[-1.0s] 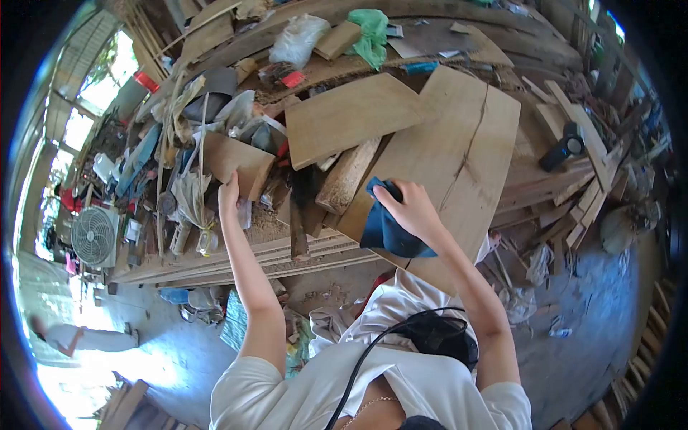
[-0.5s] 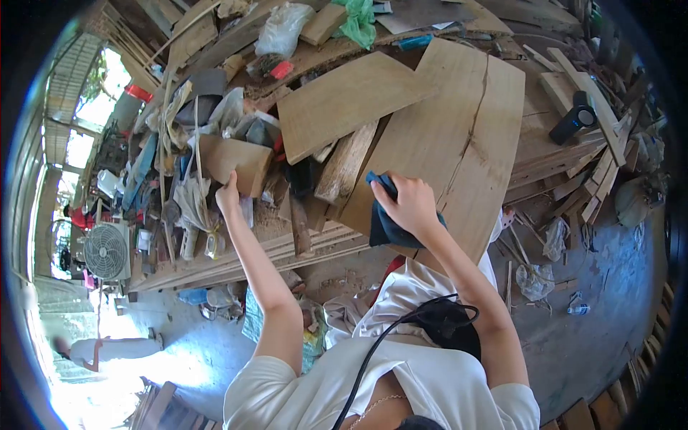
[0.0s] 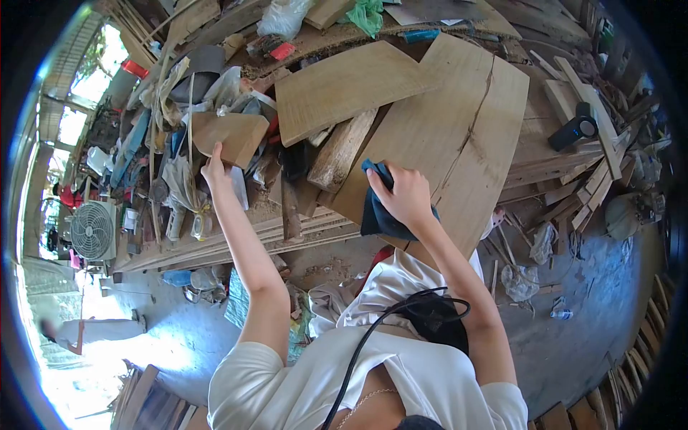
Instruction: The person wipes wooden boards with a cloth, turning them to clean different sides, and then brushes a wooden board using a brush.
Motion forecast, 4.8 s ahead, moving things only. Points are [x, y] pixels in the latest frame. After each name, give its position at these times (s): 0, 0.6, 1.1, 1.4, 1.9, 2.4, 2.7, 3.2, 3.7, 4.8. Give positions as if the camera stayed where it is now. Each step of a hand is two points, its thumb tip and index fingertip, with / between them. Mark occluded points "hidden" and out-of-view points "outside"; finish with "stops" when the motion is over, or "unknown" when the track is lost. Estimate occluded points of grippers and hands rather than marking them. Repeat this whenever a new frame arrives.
small tapered wooden board: [229, 137] [226, 129] [229, 131] [302, 110] [472, 175] [456, 171] [450, 169] stops
blue cloth: [387, 210] [386, 208] [295, 172] [380, 210] [455, 292] [442, 283] [439, 283] [438, 283] [438, 280] [382, 129]
wooden-handled paintbrush: [320, 135] [320, 135] [320, 135] [320, 135] [320, 135] [320, 135] [320, 135] [320, 135] [329, 135] [289, 165]
left hand: [220, 140]/[219, 147] [208, 143]/[213, 142] [215, 148]/[224, 142] [278, 133]/[278, 121] [453, 177]/[446, 155] [407, 159]/[402, 148] [316, 150]/[311, 146] [313, 137]/[310, 135] [321, 138]/[318, 137] [238, 191]/[241, 190]
right hand: [370, 172]/[382, 175] [365, 169]/[374, 170] [264, 131]/[286, 141] [359, 165]/[359, 159] [470, 250]/[465, 244] [446, 241]/[453, 242] [429, 244]/[446, 240] [427, 243]/[443, 240] [428, 243]/[443, 239] [413, 135]/[443, 95]

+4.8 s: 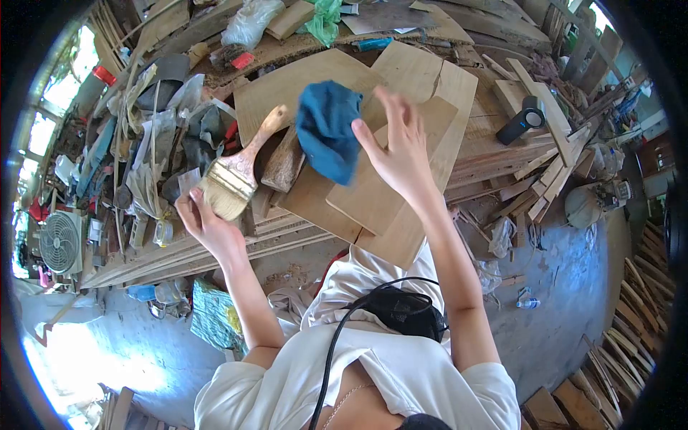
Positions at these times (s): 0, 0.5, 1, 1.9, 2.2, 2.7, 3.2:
small tapered wooden board: [387, 172] [387, 172] [388, 167] [387, 158] stops
blue cloth: [328, 129] [326, 125] [326, 125] [331, 104] [315, 104] stops
wooden-handled paintbrush: [243, 164] [412, 182] [437, 113] [323, 177] [438, 108] [355, 134] [294, 179]
left hand: [197, 188]/[200, 188] [368, 215]/[338, 176] [379, 231]/[331, 172] [305, 145]/[291, 114] [304, 154]/[292, 131] [356, 231]/[298, 169] [355, 231]/[290, 176]
right hand: [354, 131]/[383, 94] [375, 201]/[376, 191] [424, 117]/[434, 127] [338, 184]/[348, 187] [418, 121]/[427, 137] [347, 154]/[367, 168] [310, 181]/[325, 186]

